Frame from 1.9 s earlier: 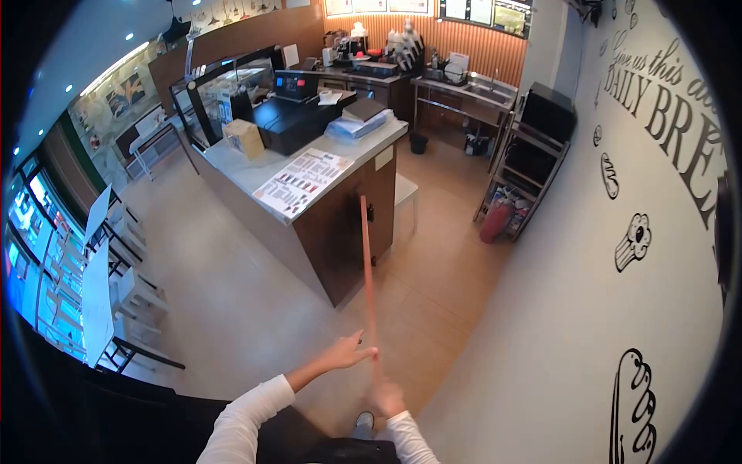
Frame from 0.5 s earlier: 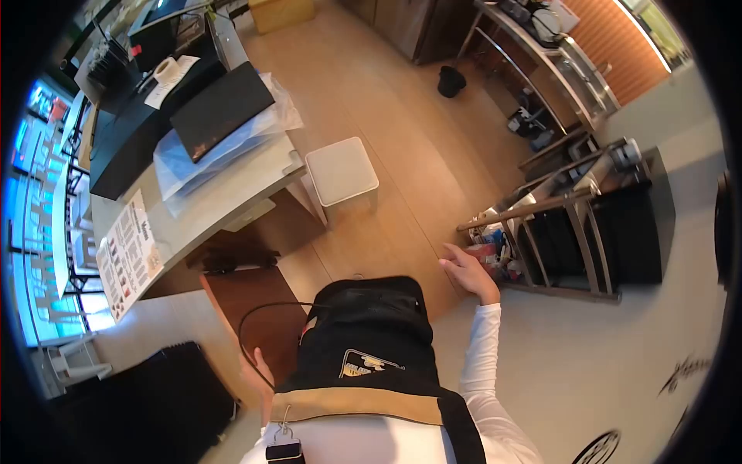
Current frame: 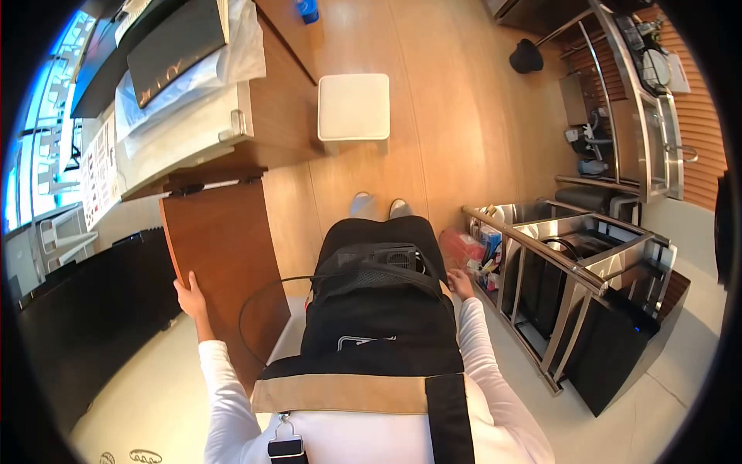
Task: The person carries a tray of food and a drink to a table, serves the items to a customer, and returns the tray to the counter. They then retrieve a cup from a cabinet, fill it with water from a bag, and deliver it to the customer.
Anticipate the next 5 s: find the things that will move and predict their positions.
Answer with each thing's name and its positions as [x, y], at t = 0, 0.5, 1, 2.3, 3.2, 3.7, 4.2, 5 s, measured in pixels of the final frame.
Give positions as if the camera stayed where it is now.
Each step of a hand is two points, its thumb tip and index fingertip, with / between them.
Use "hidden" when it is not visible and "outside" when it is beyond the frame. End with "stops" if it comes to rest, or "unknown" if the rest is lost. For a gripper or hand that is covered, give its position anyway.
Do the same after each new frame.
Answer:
brown wooden cabinet door: [297, 44] [297, 44] [297, 44] [318, 13] [344, 92] [344, 113] [347, 116] [354, 121]
left hand: [191, 273]/[179, 279] [191, 275]/[182, 281] [272, 193]/[268, 185] outside [424, 67]/[405, 67] [417, 73]/[401, 74] [418, 76]/[401, 76] [253, 121]/[250, 126]
right hand: [448, 273]/[446, 272] [455, 277]/[451, 274] [470, 274]/[468, 272] outside [272, 71]/[265, 82] [232, 115]/[229, 124] [228, 104]/[226, 114] [209, 105]/[210, 115]

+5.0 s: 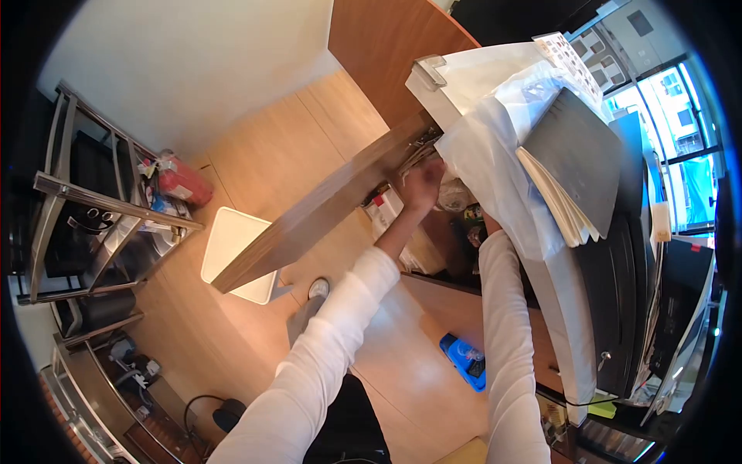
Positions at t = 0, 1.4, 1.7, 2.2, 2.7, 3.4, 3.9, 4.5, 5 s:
brown wooden cabinet door: [319, 211] [319, 211] [341, 221] [462, 320] hidden hidden hidden hidden hidden
white paper cup: hidden [449, 301] [443, 425] outside outside outside stops
left hand: [437, 166]/[438, 162] [439, 306]/[455, 271] [287, 271]/[243, 252] [535, 345]/[526, 316] [487, 459]/[482, 452] outside outside outside outside
right hand: [497, 177]/[491, 170] [452, 300]/[448, 279] [462, 428]/[446, 415] outside outside outside outside outside outside

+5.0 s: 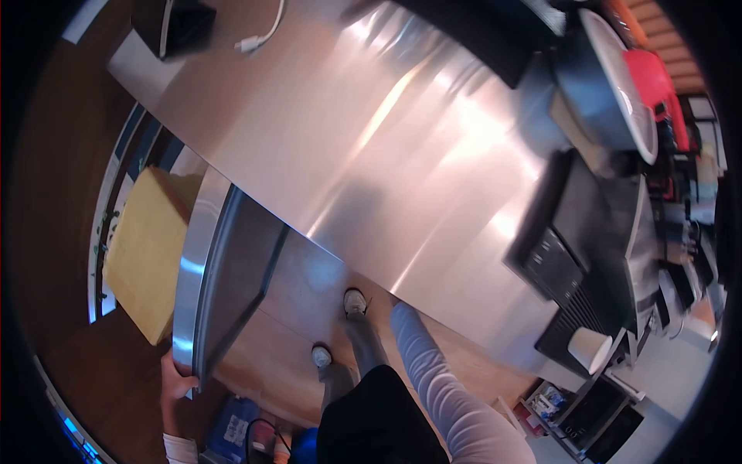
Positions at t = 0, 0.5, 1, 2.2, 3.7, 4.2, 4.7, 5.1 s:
white paper cup: [589, 349] [589, 349] [589, 349] [589, 349] [612, 394] [604, 394] stops
stainless steel fridge door: [226, 278] [302, 338] [423, 406] hidden hidden hidden hidden hidden
clear glass pitcher with plastic wrap cover: hidden [439, 417] outside [600, 432] [618, 429] stops
left hand: [198, 379]/[192, 353] [324, 409]/[316, 395] [506, 396]/[486, 373] [604, 463]/[615, 460] [604, 408]/[627, 388] [596, 408]/[619, 387] [596, 408]/[617, 388] unknown
right hand: [397, 260]/[392, 262] [441, 442]/[438, 439] outside [607, 449]/[593, 457] [626, 440]/[619, 447] stops

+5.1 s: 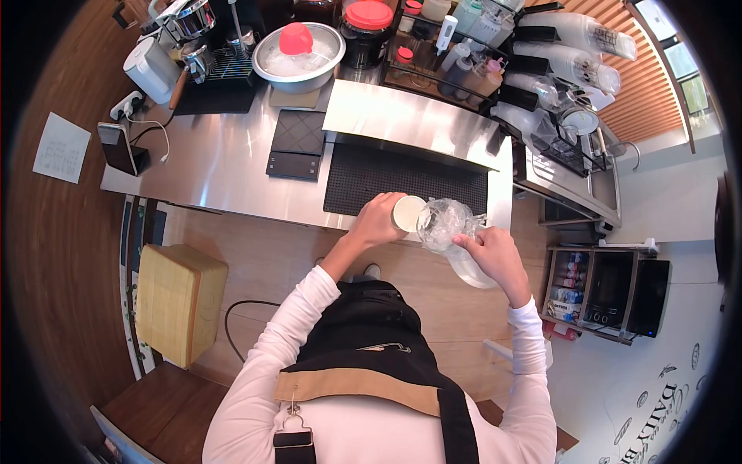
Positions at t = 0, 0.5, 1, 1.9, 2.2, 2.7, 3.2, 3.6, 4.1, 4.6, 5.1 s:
white paper cup: [409, 214] [409, 212] [405, 204] [367, 196] [348, 209] [345, 225] [462, 304] [568, 368] [552, 440] [563, 447] [585, 440]
clear glass pitcher with plastic wrap cover: [457, 240] [457, 239] [458, 231] [448, 175] [451, 176] [451, 176] [451, 176] [451, 176] hidden hidden hidden
right hand: [455, 238]/[486, 256] [455, 236]/[486, 253] [463, 227]/[492, 243] [460, 196]/[462, 188] [486, 183]/[486, 179] [415, 169]/[418, 163] [462, 301]/[452, 287] [559, 376]/[562, 360] [536, 445]/[543, 438] [547, 457]/[556, 446] [575, 448]/[583, 439]

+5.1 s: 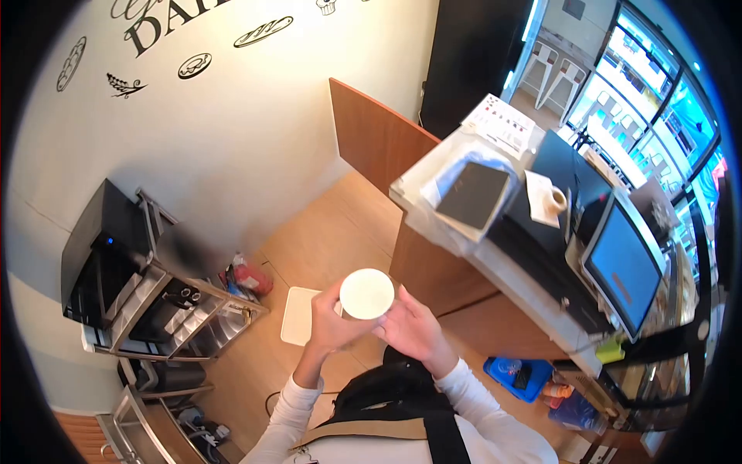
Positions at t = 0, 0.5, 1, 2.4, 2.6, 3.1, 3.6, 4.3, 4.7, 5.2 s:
reddish wooden swing gate: [373, 137] [373, 137] [381, 121] [453, 74] [426, 93] [438, 99] hidden hidden hidden hidden
white paper cup: [366, 295] [315, 51] [327, 4] [501, 11] [509, 19] [565, 52] [650, 119] [713, 245] hidden hidden
left hand: [382, 314]/[366, 282] [329, 105]/[319, 94] [341, 50]/[339, 43] [498, 52]/[508, 55] [503, 59]/[513, 62] [549, 95]/[557, 100] [627, 156]/[632, 161] [689, 265]/[690, 266] [700, 310]/[700, 311] unknown
right hand: [405, 285]/[368, 292] [343, 139]/[352, 143] [365, 99]/[374, 94] [448, 73]/[447, 81] [401, 78]/[391, 79] [462, 117]/[457, 121] [632, 173]/[629, 163] [687, 276]/[687, 268] [697, 320]/[698, 314] unknown

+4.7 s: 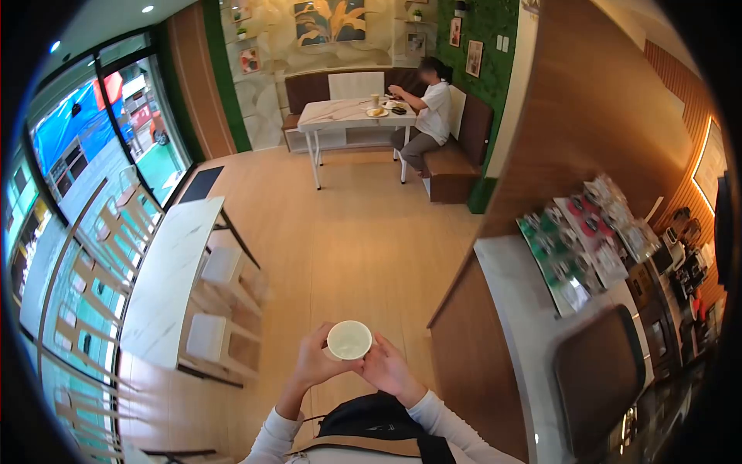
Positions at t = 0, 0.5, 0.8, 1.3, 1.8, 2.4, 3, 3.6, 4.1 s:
white paper cup: [349, 341] [343, 79] [340, 64] [352, 66] [362, 77] [364, 83] [361, 81] hidden hidden
left hand: [362, 359]/[348, 334] [348, 157]/[341, 149] [346, 117]/[341, 113] [355, 94]/[351, 91] [364, 101]/[361, 98] [365, 106]/[361, 103] [365, 132]/[360, 135] [327, 211]/[322, 194] outside
right hand: [379, 333]/[355, 338] [358, 154]/[345, 155] [354, 120]/[344, 119] [376, 116]/[373, 122] [379, 130]/[377, 140] [370, 132]/[368, 141] [344, 160]/[343, 159] [291, 216]/[318, 221] outside

